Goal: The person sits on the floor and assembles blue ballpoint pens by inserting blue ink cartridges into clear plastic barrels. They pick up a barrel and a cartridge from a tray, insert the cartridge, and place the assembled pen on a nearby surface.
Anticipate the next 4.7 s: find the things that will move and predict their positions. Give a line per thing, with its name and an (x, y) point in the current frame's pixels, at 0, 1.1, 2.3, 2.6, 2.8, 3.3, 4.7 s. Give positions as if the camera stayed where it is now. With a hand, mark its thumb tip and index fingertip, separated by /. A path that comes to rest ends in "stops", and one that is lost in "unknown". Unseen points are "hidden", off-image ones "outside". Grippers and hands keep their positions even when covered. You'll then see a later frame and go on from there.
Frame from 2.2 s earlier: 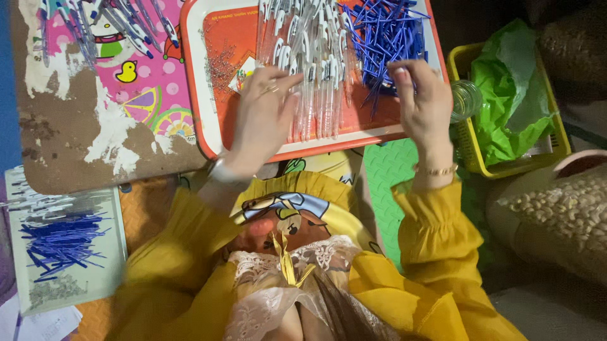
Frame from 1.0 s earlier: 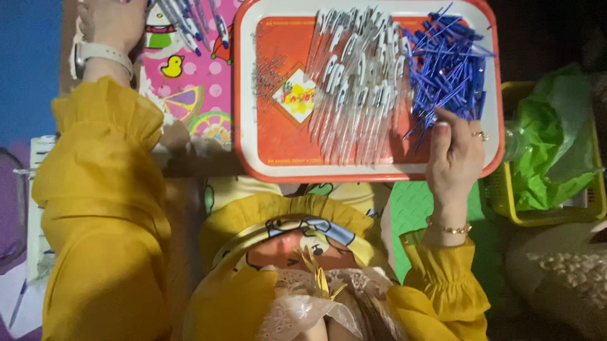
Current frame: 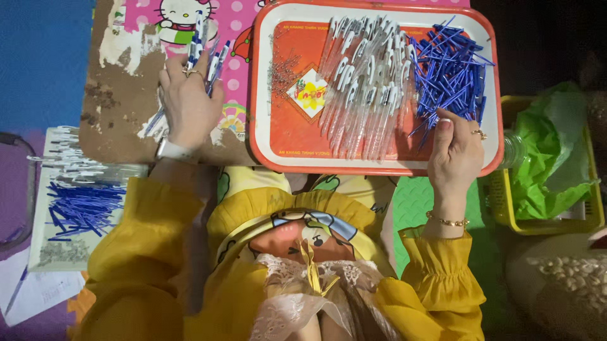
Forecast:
clear pen barrel with white clip: hidden (296, 151) (308, 157) (308, 152) (316, 166) (315, 175) (270, 130)
blue pen plunger: hidden hidden hidden hidden hidden (341, 144) (371, 132)
thin blue refill used as a pick: hidden (311, 148) hidden hidden (359, 144) (366, 138) (392, 141)
left hand: (218, 81)/(205, 52) (294, 152)/(302, 140) (298, 162)/(305, 144) (298, 158)/(306, 142) (305, 168)/(315, 158) (307, 171)/(319, 165) (265, 132)/(277, 113)
right hand: (447, 121)/(439, 111) (314, 152)/(313, 142) (319, 163)/(315, 155) (323, 161)/(320, 148) (342, 143)/(334, 145) (353, 134)/(335, 139) (364, 128)/(365, 135)

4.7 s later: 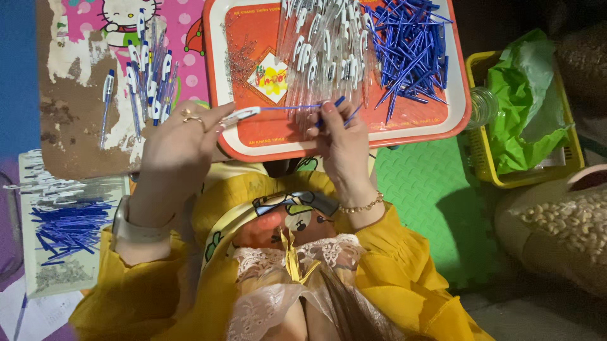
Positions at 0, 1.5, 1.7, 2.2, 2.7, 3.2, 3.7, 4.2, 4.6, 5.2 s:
clear pen barrel with white clip: (226, 120) (249, 89) (298, 79) hidden hidden hidden hidden hidden hidden hidden
clear pen barrel with white clip: hidden hidden hidden hidden hidden hidden (236, 139) (260, 148) (270, 156) (275, 159)
blue ink cartridge: (289, 108) (385, 125) (414, 127) hidden hidden hidden hidden hidden hidden hidden
blue pen plunger: (332, 108) (431, 121) (460, 118) hidden hidden hidden hidden hidden hidden hidden
thin blue refill used as a pick: (354, 114) (448, 127) (475, 125) hidden hidden hidden hidden (285, 147) (282, 152) hidden
left hand: (221, 123)/(231, 102) (240, 100)/(254, 78) (297, 106)/(313, 87) (341, 87)/(343, 68) (201, 128)/(208, 117) (144, 94)/(144, 86) (223, 136)/(216, 113) (267, 161)/(264, 136) (275, 171)/(270, 143) (277, 175)/(274, 145)
right hand: (325, 105)/(327, 112) (424, 117)/(423, 122) (449, 115)/(447, 116) (447, 54)/(452, 65) (429, 78)/(400, 79) (328, 148)/(324, 147) (262, 176)/(256, 174) (288, 152)/(283, 139) (284, 152)/(280, 140) (287, 155)/(282, 149)

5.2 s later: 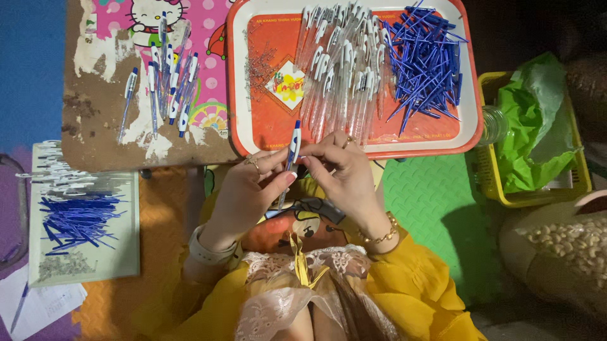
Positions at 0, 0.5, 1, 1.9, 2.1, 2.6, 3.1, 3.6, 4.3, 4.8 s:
clear pen barrel with white clip: (290, 161) (289, 151) (286, 169) (280, 132) (259, 127) (245, 86) (261, 79) (328, 97) hidden hidden
blue ink cartridge: hidden hidden hidden (322, 127) (325, 114) (321, 115) (381, 131) (426, 128) hidden hidden
blue pen plunger: hidden hidden (338, 116) (346, 133) (362, 123) (362, 123) (419, 133) (470, 110) hidden hidden
thin blue refill used as a pick: hidden hidden (378, 113) (367, 136) (382, 130) (377, 133) (430, 146) hidden hidden (343, 152)
left hand: (291, 177)/(290, 148) (289, 166)/(287, 144) (284, 174)/(296, 160) (285, 128)/(253, 141) (254, 128)/(257, 121) (239, 95)/(244, 76) (250, 96)/(269, 80) (334, 122)/(342, 94) (170, 150)/(165, 135) (177, 121)/(166, 128)
right hand: (303, 158)/(299, 152) (311, 150)/(308, 137) (367, 102)/(345, 100) (339, 125)/(330, 123) (356, 113)/(347, 114) (348, 116)/(342, 111) (407, 127)/(398, 126) (462, 102)/(449, 103) (416, 126)/(399, 117) (346, 155)/(344, 151)

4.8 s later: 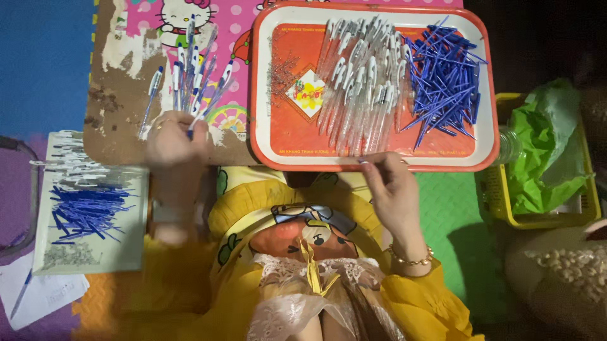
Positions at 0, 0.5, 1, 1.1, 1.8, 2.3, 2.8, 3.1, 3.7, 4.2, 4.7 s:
clear pen barrel with white clip: (194, 123) (276, 173) (309, 178) (310, 178) (310, 181) (309, 175) (306, 169) (306, 165) (305, 141) (295, 126) (299, 110)
blue pen plunger: hidden hidden hidden hidden hidden hidden hidden hidden (324, 156) (357, 142) (377, 140)
thin blue refill used as a pick: (363, 162) (290, 197) (319, 169) (320, 170) (317, 177) (330, 162) (342, 149) (343, 130) (361, 142) (384, 143) (401, 141)
left hand: (202, 119)/(192, 126) (278, 171)/(276, 152) (305, 172)/(306, 146) (306, 173)/(307, 149) (306, 176)/(306, 149) (308, 171)/(307, 145) (311, 163)/(311, 149) (300, 162)/(307, 161) (315, 131)/(296, 143) (286, 125)/(313, 108) (302, 123)/(308, 99)
right hand: (366, 164)/(364, 160) (293, 198)/(291, 195) (324, 173)/(321, 164) (323, 173)/(323, 165) (321, 179)/(320, 171) (320, 174)/(317, 168) (327, 146)/(320, 143) (329, 135)/(317, 133) (339, 139)/(321, 141) (353, 132)/(352, 136) (373, 127)/(366, 130)

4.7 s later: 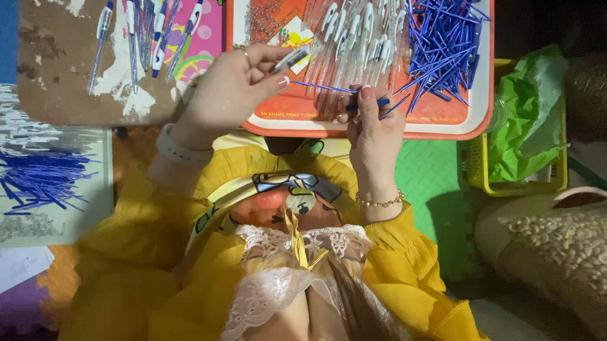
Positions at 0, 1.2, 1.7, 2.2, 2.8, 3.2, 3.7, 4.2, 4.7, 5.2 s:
clear pen barrel with white clip: (283, 64) (343, 52) hidden hidden hidden hidden hidden hidden hidden hidden
clear pen barrel with white clip: hidden hidden hidden hidden hidden (232, 112) (288, 130) (289, 131) (295, 117) (298, 119)
blue ink cartridge: (324, 87) (421, 123) hidden hidden hidden hidden hidden hidden hidden hidden
blue pen plunger: (370, 104) (475, 102) hidden hidden hidden hidden hidden hidden hidden hidden
thin blue refill used as a pick: (396, 105) (485, 105) hidden hidden (313, 121) (284, 120) (297, 128) (298, 130) (324, 111) (351, 90)
left hand: (286, 81)/(294, 51) (352, 71)/(366, 50) unknown
right hand: (366, 89)/(358, 92) (461, 89)/(454, 108) (444, 58)/(448, 65) (412, 84)/(397, 79) (317, 122)/(317, 127) (291, 127)/(287, 117) (301, 133)/(301, 121) (302, 133)/(301, 122) (306, 124)/(303, 116) (335, 84)/(319, 83)

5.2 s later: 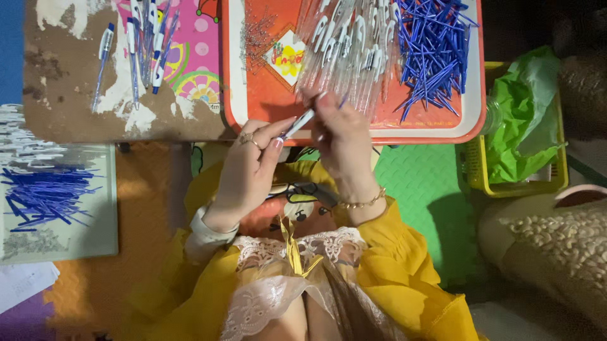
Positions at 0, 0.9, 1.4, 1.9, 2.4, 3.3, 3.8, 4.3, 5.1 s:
clear pen barrel with white clip: (292, 130) (286, 89) (270, 44) (270, 63) (318, 86) (346, 53) (362, 44) (292, 10) hidden
blue ink cartridge: hidden (335, 76) (333, 68) (360, 61) (360, 42) hidden hidden hidden hidden
blue pen plunger: hidden (368, 86) (381, 79) (414, 29) (394, 36) (388, 36) hidden hidden hidden
thin blue refill used as a pick: (342, 100) hidden hidden hidden (369, 97) (448, 61) (486, 44) hidden hidden
left hand: (278, 138)/(291, 120) (282, 97)/(296, 90) (281, 65)/(283, 47) (281, 82)/(289, 72) (317, 90)/(319, 72) (347, 67)/(331, 67) (364, 70)/(362, 76) (296, 26)/(301, 15) (318, 44)/(328, 19)
right hand: (327, 95)/(311, 95) (357, 68)/(351, 74) (380, 58)/(377, 67) (387, 21)/(389, 31) (339, 78)/(336, 75) (390, 45)/(398, 48) (458, 42)/(466, 45) (416, 48)/(433, 31) (422, 79)/(397, 76)

